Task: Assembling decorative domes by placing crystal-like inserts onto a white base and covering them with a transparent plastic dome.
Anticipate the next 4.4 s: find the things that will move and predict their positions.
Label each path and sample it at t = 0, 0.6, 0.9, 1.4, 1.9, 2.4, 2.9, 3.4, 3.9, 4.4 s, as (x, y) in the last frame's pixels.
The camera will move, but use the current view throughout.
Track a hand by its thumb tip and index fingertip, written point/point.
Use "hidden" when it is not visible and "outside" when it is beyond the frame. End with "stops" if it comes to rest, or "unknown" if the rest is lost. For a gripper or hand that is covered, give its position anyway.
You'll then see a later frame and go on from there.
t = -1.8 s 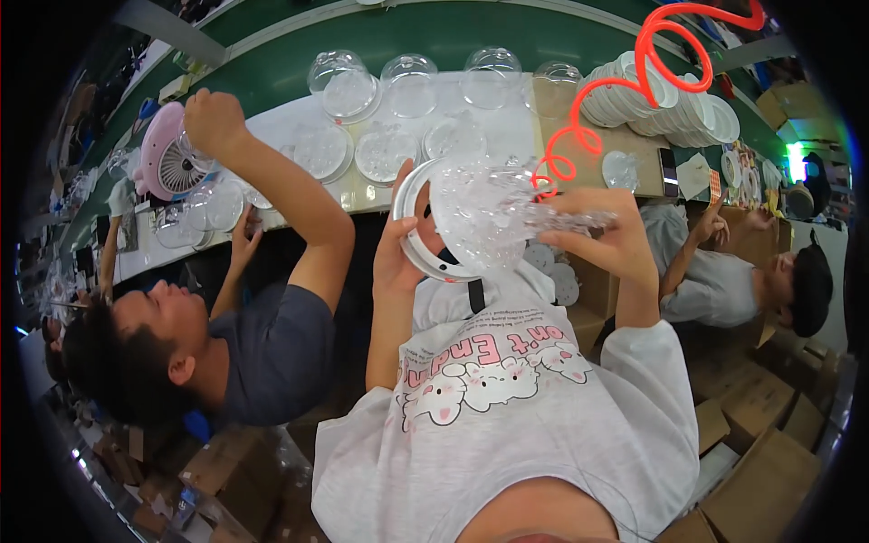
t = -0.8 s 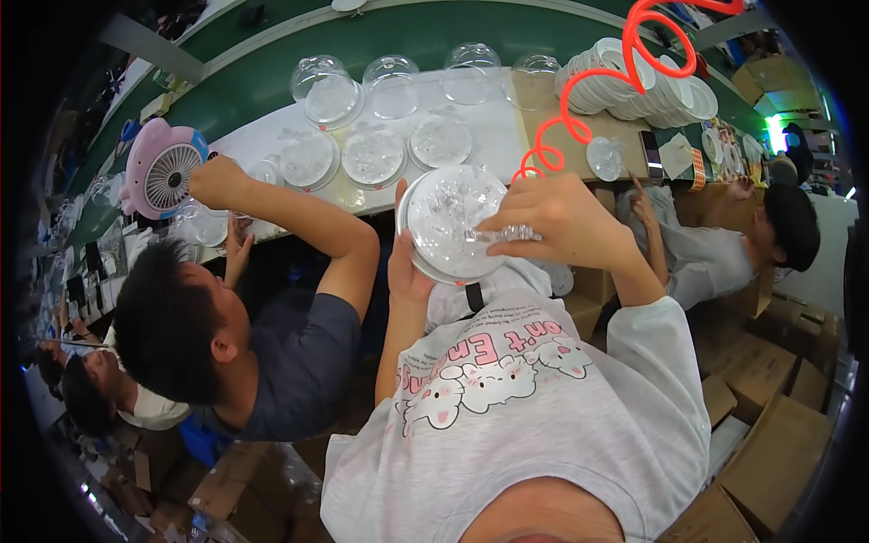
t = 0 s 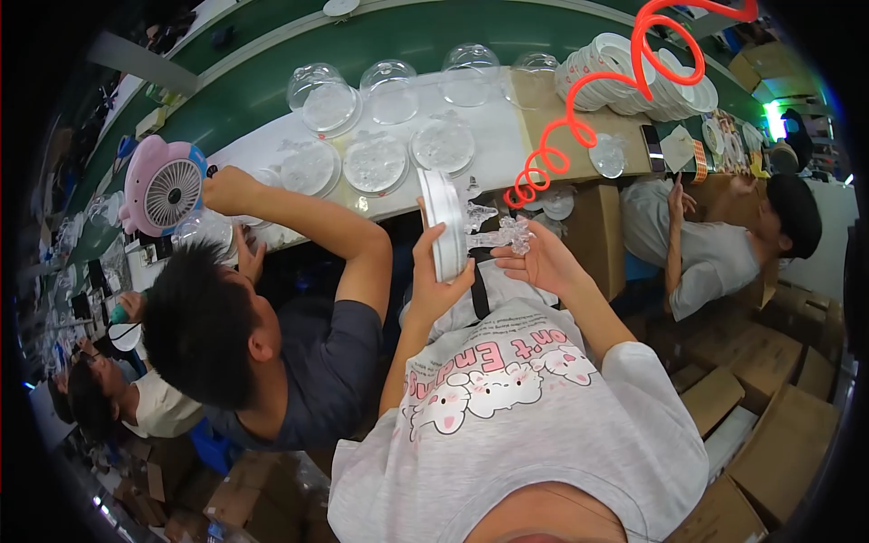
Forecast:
clear crystal figurine insert: (475, 228) (504, 195) (465, 205) (461, 214) (458, 215) (461, 218) (472, 218) (648, 212) (527, 135) (495, 140)
white ring base: (440, 225) (411, 215) (441, 217) (445, 221) (448, 221) (451, 221) (453, 221) (623, 200) (519, 138) (490, 144)
left hand: (471, 265)/(433, 224) (361, 235)/(346, 190) (378, 227)/(372, 181) (377, 226)/(377, 182) unknown
right hand: (529, 215)/(498, 237) (573, 190)/(545, 187) (522, 180)/(509, 166) (489, 183)/(481, 170) (491, 187)/(482, 168) (494, 186)/(486, 172) (513, 204)/(500, 201) (662, 223)/(659, 209) (559, 142)/(551, 143) (532, 137)/(536, 134)

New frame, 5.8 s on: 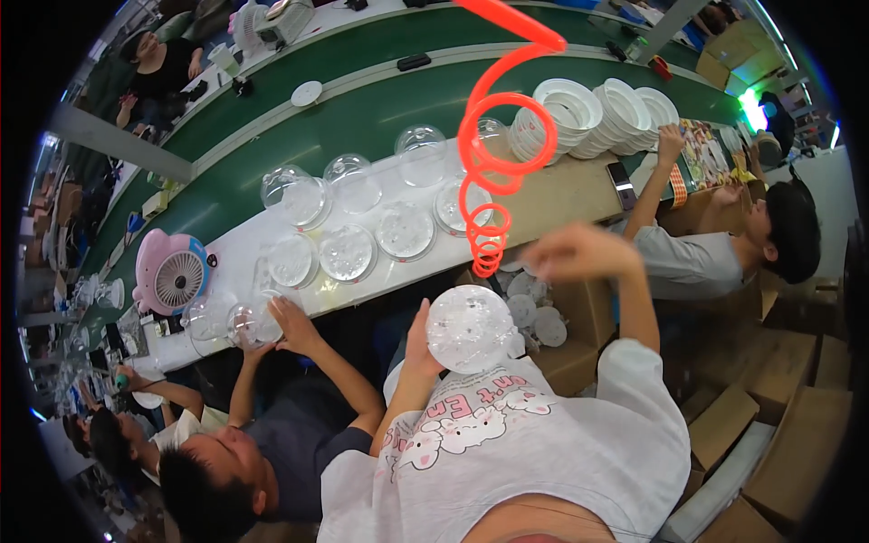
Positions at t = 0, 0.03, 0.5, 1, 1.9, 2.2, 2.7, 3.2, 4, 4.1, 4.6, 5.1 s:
clear crystal figurine insert: (472, 329) (467, 328) (391, 335) (425, 326) (428, 350) (398, 320) (403, 307) (447, 272) (448, 284) (445, 283) (438, 270) (439, 282)
white ring base: (568, 107) (568, 107) (572, 113) (670, 203) (411, 307) (341, 297) (324, 295) (347, 305) (376, 314) (371, 308) (376, 305) (366, 308)
left hand: (430, 298)/(470, 298) (419, 300)/(459, 297) (330, 347)/(358, 321) (351, 331)/(385, 310) (352, 348)/(389, 331) (329, 345)/(353, 315) (330, 343)/(347, 311) (342, 334)/(334, 323) (379, 338)/(358, 316) (376, 337)/(352, 311) (386, 338)/(346, 305) (380, 345)/(337, 306)
right hand: (545, 280)/(530, 263) (554, 230)/(543, 216) (575, 123)/(576, 120) (707, 187)/(691, 179) (386, 260)/(387, 256) (428, 358)/(411, 299) (406, 321)/(408, 272) (449, 272)/(443, 239) (440, 285)/(437, 255) (439, 285)/(437, 254) (434, 281)/(436, 248) (436, 290)/(430, 257)

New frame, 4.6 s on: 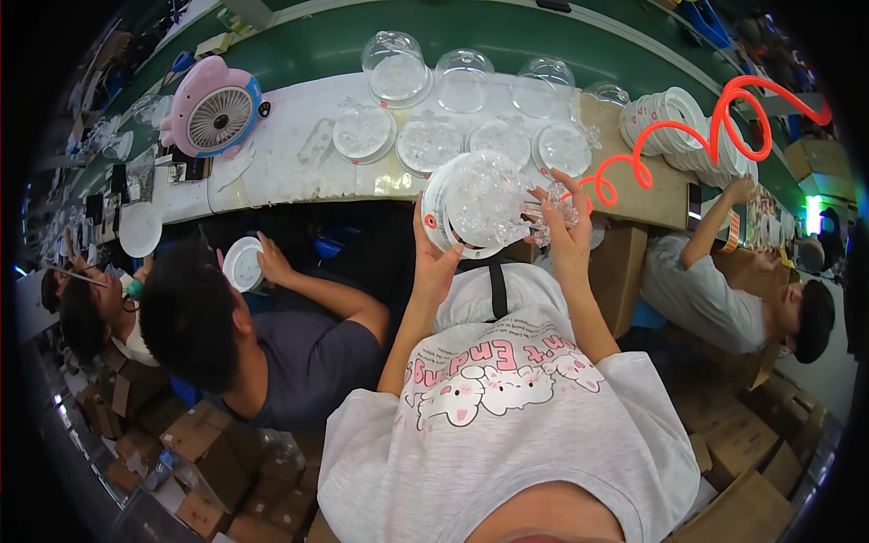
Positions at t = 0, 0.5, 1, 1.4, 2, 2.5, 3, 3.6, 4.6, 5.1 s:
clear crystal figurine insert: (498, 202) (496, 213) (492, 214) (491, 213) (493, 210) (483, 210) (479, 211) (480, 216) (508, 217) (608, 282)
white ring base: (466, 206) (457, 205) (458, 209) (457, 206) (460, 205) (446, 203) (439, 201) (453, 221) (482, 212) (595, 262)
left hand: (465, 245)/(425, 196) (458, 251)/(417, 193) (444, 251)/(419, 199) (429, 243)/(420, 195) (431, 244)/(419, 194) (402, 237)/(430, 199) (371, 220)/(409, 188) (416, 216)/(442, 199) (454, 218)/(450, 198) (574, 283)/(573, 236)
right hand: (549, 203)/(558, 173) (552, 213)/(556, 178) (548, 213)/(548, 177) (550, 216)/(548, 175) (553, 215)/(552, 172) (548, 220)/(546, 179) (542, 235)/(540, 196) (518, 207)/(510, 174) (539, 233)/(533, 193) (628, 305)/(639, 272)

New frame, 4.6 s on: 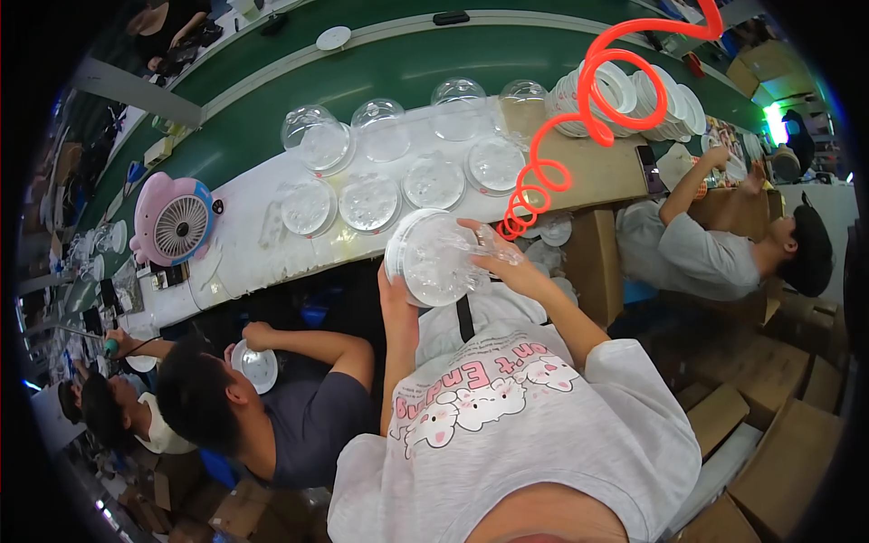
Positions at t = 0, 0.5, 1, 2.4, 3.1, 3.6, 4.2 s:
clear crystal figurine insert: (445, 258) (563, 286) (447, 259) (480, 325) (473, 321) (428, 265) (405, 240)
white ring base: (424, 258) (547, 270) (446, 262) (478, 317) (461, 319) (414, 272) (388, 256)
transparent plastic dome: (524, 106) (524, 106) (524, 106) (627, 278) (607, 278) (629, 255) (420, 220)
left hand: (397, 274)/(393, 253) (530, 298)/(518, 252) (421, 290)/(409, 259) (432, 336)/(437, 293) (382, 326)/(436, 288) (353, 304)/(391, 252) (335, 280)/(368, 226)
right hand: (478, 264)/(464, 226) (589, 304)/(594, 266) (574, 127)/(577, 121) (572, 249)/(567, 255) (538, 239)/(529, 246) (700, 230)/(700, 210) (617, 79)/(601, 32)

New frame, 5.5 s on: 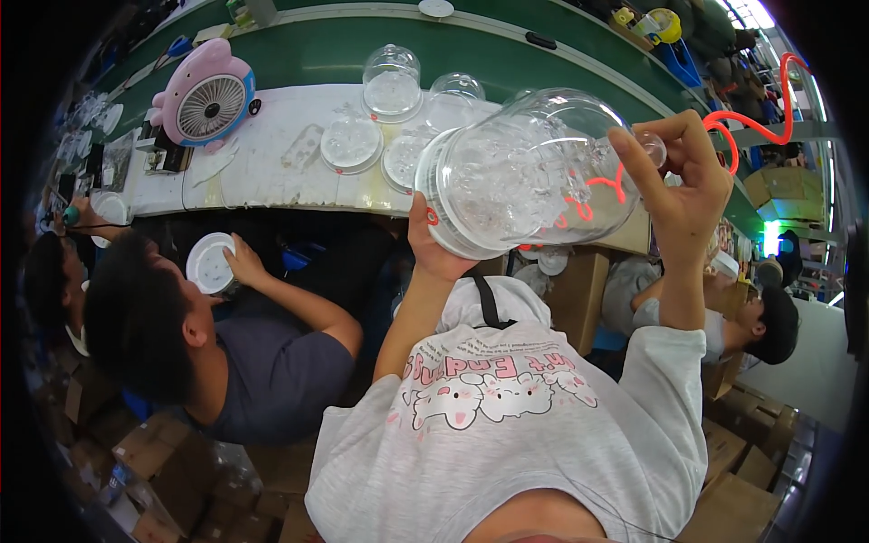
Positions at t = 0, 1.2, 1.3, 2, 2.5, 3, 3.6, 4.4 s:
clear crystal figurine insert: hidden (495, 195) (496, 195) (480, 215) (502, 237) (483, 305) (500, 305) (503, 267)
white ring base: hidden (467, 199) (474, 200) (469, 227) (496, 262) (475, 323) (484, 317) (476, 270)
transparent plastic dome: (540, 170) (546, 185) (554, 186) (582, 212) (566, 218) (509, 276) (532, 277) (548, 255)
right hand: (615, 135)/(646, 142) (605, 159)/(640, 161) (601, 163)/(636, 162) (579, 225)/(594, 190) (584, 142)/(570, 119) (528, 214)/(518, 208) (572, 227)/(559, 222) (601, 227)/(598, 207)

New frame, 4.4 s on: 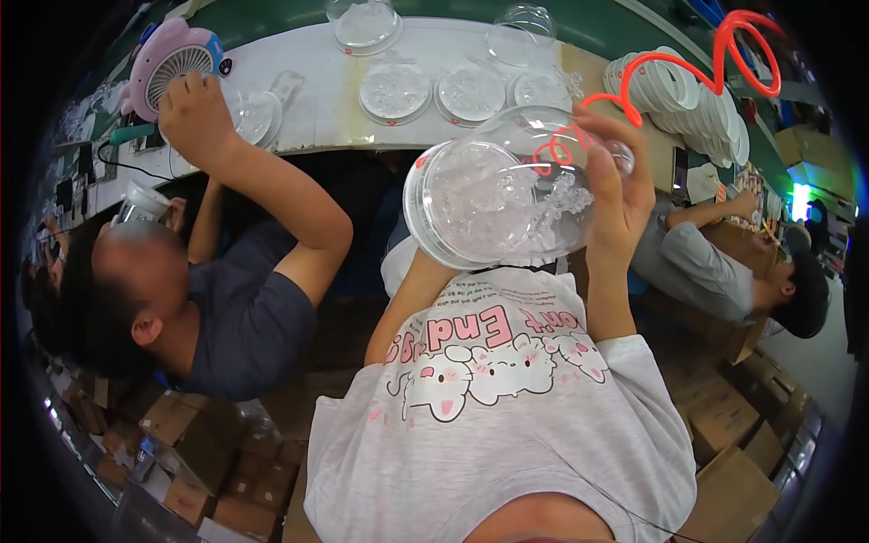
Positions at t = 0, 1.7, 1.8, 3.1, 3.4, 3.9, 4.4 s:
clear crystal figurine insert: (492, 201) (494, 225) (494, 224) (475, 236) (479, 238) (480, 245) (462, 230)
white ring base: (459, 205) (452, 217) (452, 216) (442, 236) (445, 237) (448, 246) (445, 237)
transparent plastic dome: (520, 187) (501, 248) (500, 247) (497, 230) (502, 233) (504, 243) (487, 211)
left hand: (445, 174)/(468, 154) (447, 182)/(470, 159) (445, 181)/(471, 159) (401, 185)/(461, 170) (409, 183)/(466, 172) (414, 193)/(468, 182) (411, 189)/(453, 185)
right hand: (593, 150)/(590, 124) (594, 282)/(604, 222) (594, 283)/(603, 222) (555, 236)/(560, 202) (546, 232)/(545, 202) (547, 228)/(541, 216) (498, 155)/(495, 149)

